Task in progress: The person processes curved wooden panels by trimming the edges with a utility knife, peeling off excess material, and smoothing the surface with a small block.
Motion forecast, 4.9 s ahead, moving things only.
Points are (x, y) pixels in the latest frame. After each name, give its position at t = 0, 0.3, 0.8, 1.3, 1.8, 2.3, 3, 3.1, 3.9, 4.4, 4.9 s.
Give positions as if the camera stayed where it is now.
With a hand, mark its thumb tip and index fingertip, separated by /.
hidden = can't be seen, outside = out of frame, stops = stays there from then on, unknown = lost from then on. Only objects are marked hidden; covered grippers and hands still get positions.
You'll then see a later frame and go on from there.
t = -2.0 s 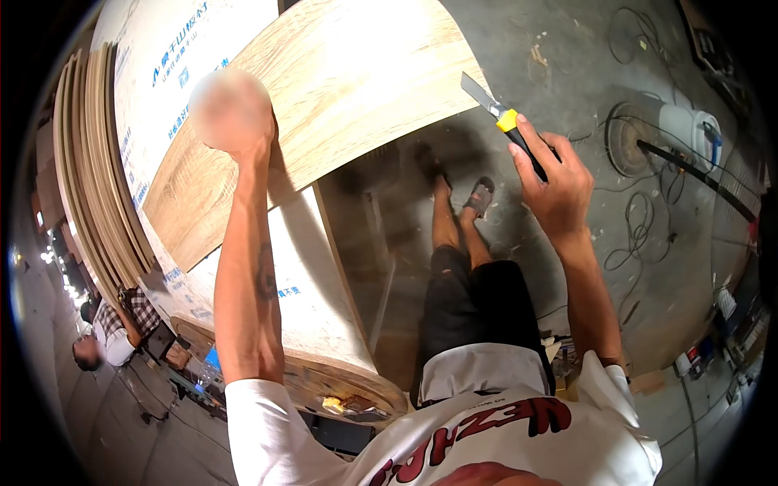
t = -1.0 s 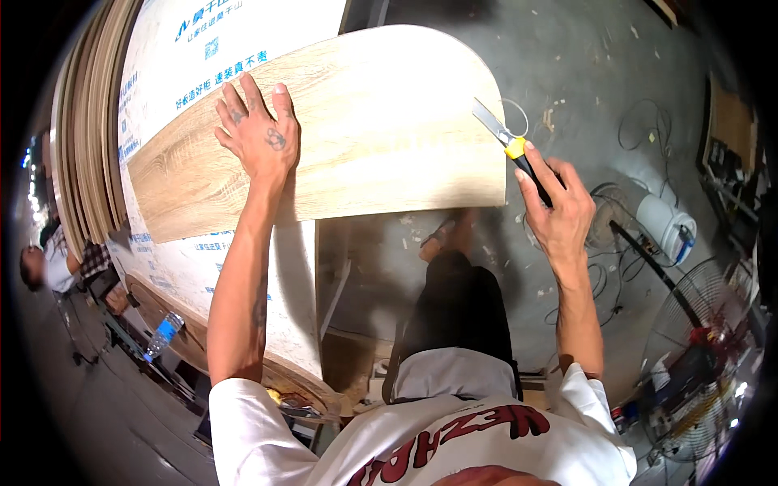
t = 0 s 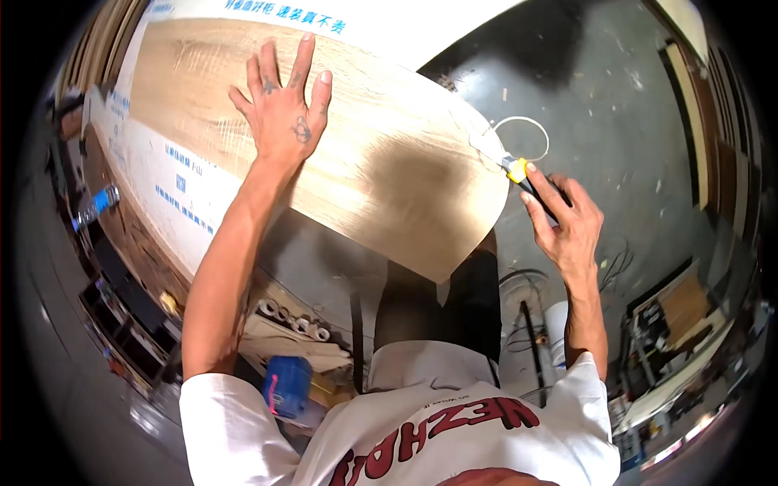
light wooden panel with one rounded corner: (319, 136) (322, 141) (322, 139) (260, 110) (245, 98) (237, 92) (250, 94) (262, 95) (307, 120) (322, 125) (336, 130)
yellow and black utility knife: (519, 173) (520, 152) (466, 99) (347, 35) (218, 14) (156, 18) (546, 2) (634, 162) (577, 97) (511, 45) (572, 118)
small brown sanding block: hidden hidden hidden hidden hidden hidden hidden hidden (449, 55) (416, 85) (479, 130)
left hand: (330, 82)/(301, 42) (321, 80)/(266, 59) (309, 86)/(270, 67) (307, 91)/(269, 75) (323, 92)/(287, 78) (315, 90)/(294, 83) (343, 81)/(321, 47) (364, 75)/(353, 33) (338, 45)/(283, 32) unknown
right hand: (529, 197)/(531, 168) (536, 175)/(529, 145) (492, 115)/(473, 83) (372, 42)/(348, 21) (231, 8)/(222, 1) (161, 14)/(163, 8) (543, 27)/(556, 1) (616, 170)/(630, 165) (465, 68)/(444, 49) (456, 77)/(410, 76) (508, 126)/(475, 127)

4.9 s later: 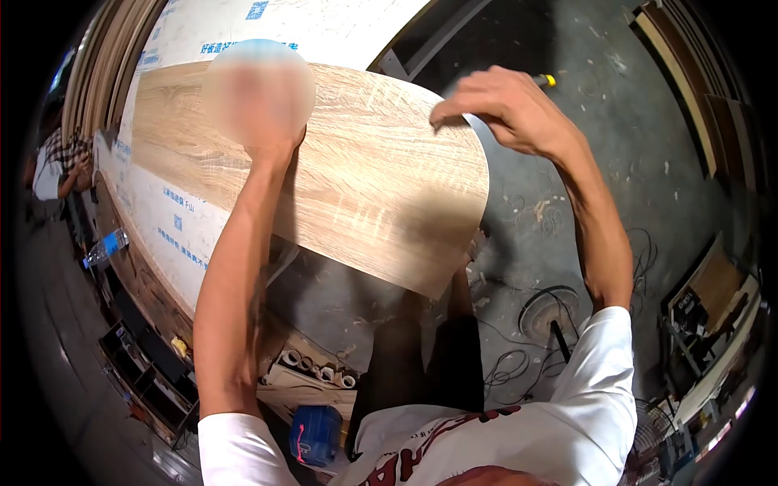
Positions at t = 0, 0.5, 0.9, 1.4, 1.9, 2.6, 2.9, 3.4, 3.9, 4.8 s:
light wooden panel with one rounded corner: (310, 152) (319, 148) (326, 145) (294, 135) (254, 132) (265, 158) (302, 148) (304, 136) (314, 108) (332, 90)
yellow and black utility knife: (539, 81) (499, 299) (487, 312) (476, 324) (510, 201) (365, 369) (375, 341) (397, 279) (421, 211) hidden
small brown sanding block: (445, 120) (456, 283) (486, 168) hidden hidden hidden hidden hidden hidden outside
left hand: (287, 66)/(242, 64) (292, 63)/(248, 58) (296, 61)/(252, 51) (328, 61)/(293, 38) (289, 96)/(249, 93) (243, 99)/(210, 86) (285, 87)/(261, 52) (291, 90)/(271, 56) (279, 101)/(262, 66) (278, 102)/(263, 62)
right hand: (476, 110)/(439, 116) (464, 297)/(443, 284) (507, 198)/(482, 171) (496, 303)/(502, 284) (498, 147)/(490, 145) (356, 346)/(360, 343) (275, 346)/(277, 325) (317, 335)/(326, 324) (426, 184)/(436, 177) outside

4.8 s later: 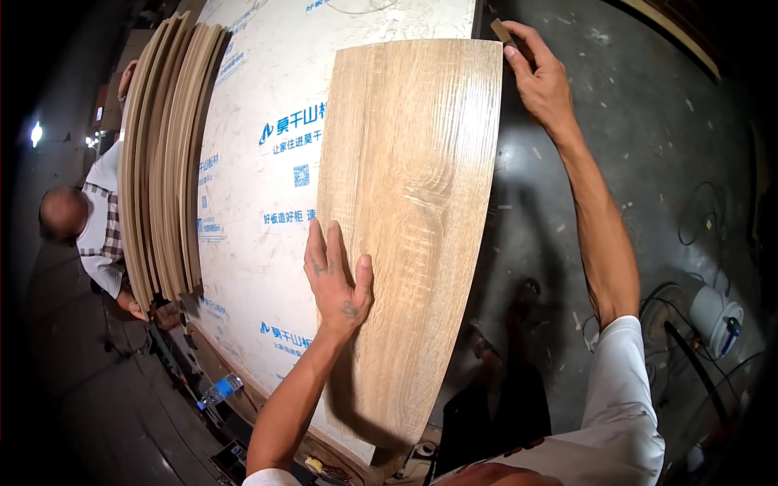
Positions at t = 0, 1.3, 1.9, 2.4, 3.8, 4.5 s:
light wooden panel with one rounded corner: (407, 231) (402, 243) (398, 267) (398, 273) (386, 345) (375, 345)
yellow and black utility knife: hidden (588, 133) (526, 346) hidden (492, 407) (515, 458)
small brown sanding block: (502, 33) (503, 55) (452, 334) (501, 141) (431, 384) hidden
left hand: (364, 258)/(333, 225) (365, 252)/(334, 220) (366, 244)/(333, 216) (369, 240)/(337, 210) (371, 360)/(357, 332) (414, 432)/(422, 424)
right hand: (507, 46)/(504, 26) (524, 80)/(501, 52) (488, 327)/(457, 320) (516, 162)/(501, 141) (456, 392)/(430, 389) (524, 448)/(537, 434)

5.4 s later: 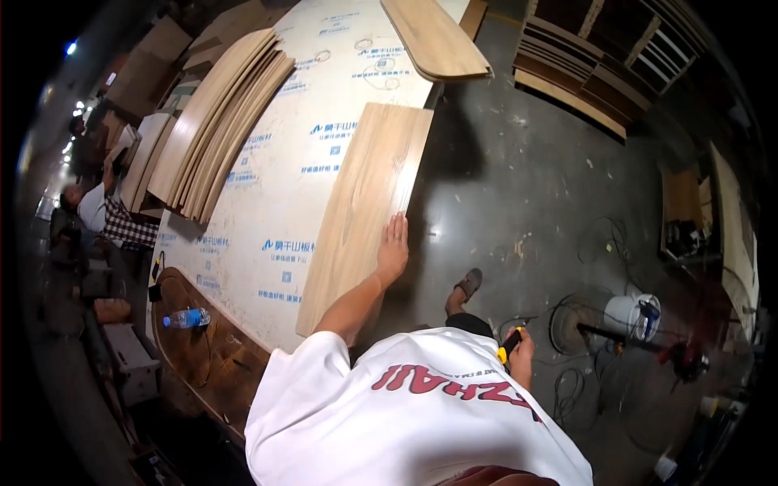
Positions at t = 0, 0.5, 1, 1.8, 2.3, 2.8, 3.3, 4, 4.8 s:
light wooden panel with one rounded corner: (365, 213) (368, 181) (359, 203) (351, 198) (347, 199) (343, 207) (382, 182) (380, 216) (359, 241)
yellow and black utility knife: (512, 340) (555, 285) (543, 193) (439, 78) (418, 78) (443, 59) (577, 199) (486, 312) (411, 352)
left hand: (402, 242)/(402, 218) (418, 172)/(417, 149) (433, 139)/(431, 119) (408, 94)/(402, 88) (391, 101)/(383, 97) (332, 273)/(340, 252) (332, 207)/(343, 196) (387, 286)/(386, 291) (333, 306)/(322, 295)
right hand: (523, 329)/(522, 325) (559, 278)/(555, 279) (534, 192)/(531, 199) (425, 82)/(417, 80) (403, 83)/(396, 82) (426, 62)/(425, 65) (561, 190)/(563, 192) (474, 295)/(476, 301) (395, 341)/(394, 343)

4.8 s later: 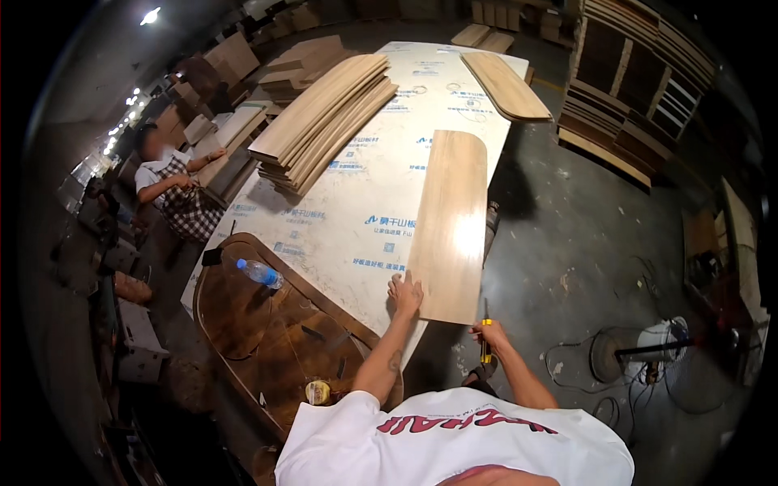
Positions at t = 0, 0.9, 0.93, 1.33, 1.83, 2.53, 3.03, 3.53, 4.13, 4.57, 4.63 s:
light wooden panel with one rounded corner: (450, 225) (450, 229) (453, 228) (454, 214) (459, 204) (450, 207) (456, 199) (455, 198) (461, 199) (458, 200) (452, 205)
yellow and black utility knife: (486, 333) (465, 327) (468, 324) (471, 310) (548, 306) (520, 263) (550, 276) (519, 184) (509, 210) (495, 238) (494, 232)
left hand: (416, 284)/(405, 274) (421, 289)/(409, 269) (422, 292)/(411, 270) (427, 306)/(419, 269) (470, 306)/(461, 278) (466, 276)/(475, 244) (471, 269)/(482, 241) (433, 226)/(421, 212) (436, 227)/(422, 212) (443, 221)/(425, 209) (443, 228)/(424, 217)
right hand: (472, 321)/(470, 324) (454, 317)/(456, 323) (455, 315)/(457, 321) (460, 297)/(462, 305) (532, 309)/(533, 313) (511, 262)/(511, 267) (549, 259)/(544, 271) (521, 169)/(513, 171) (501, 201)/(501, 202) (483, 229)/(490, 214) (483, 227)/(488, 213)

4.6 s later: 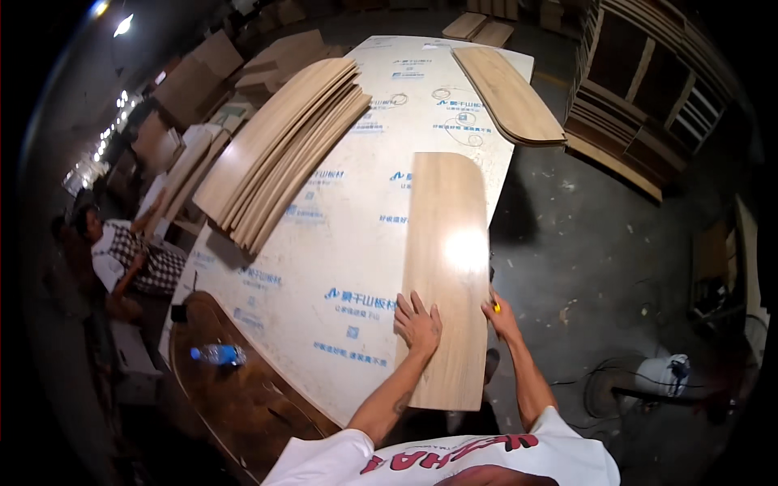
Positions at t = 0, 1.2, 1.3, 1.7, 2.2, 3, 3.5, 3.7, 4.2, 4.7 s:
light wooden panel with one rounded corner: (446, 273) (448, 317) (445, 321) (444, 323) (446, 327) (446, 329) (449, 330) (447, 329) (445, 320) (438, 293)
yellow and black utility knife: (496, 307) (505, 405) (500, 405) (504, 404) (508, 403) (506, 389) (504, 368) (500, 354) (492, 306) (481, 258)
left hand: (432, 305)/(410, 290) (444, 299)/(431, 277) (443, 298)/(430, 276) (440, 295)/(425, 275) (440, 296)/(427, 273) (437, 296)/(421, 276) (440, 297)/(423, 279) (440, 300)/(424, 282) stops
right hand: (483, 301)/(490, 280) (503, 419)/(512, 404) (499, 420)/(507, 406) (503, 419)/(510, 407) (507, 417)/(514, 405) (507, 402)/(512, 390) (507, 381)/(510, 368) (504, 367)/(507, 354) (496, 318)/(500, 304) (486, 269)/(488, 256)

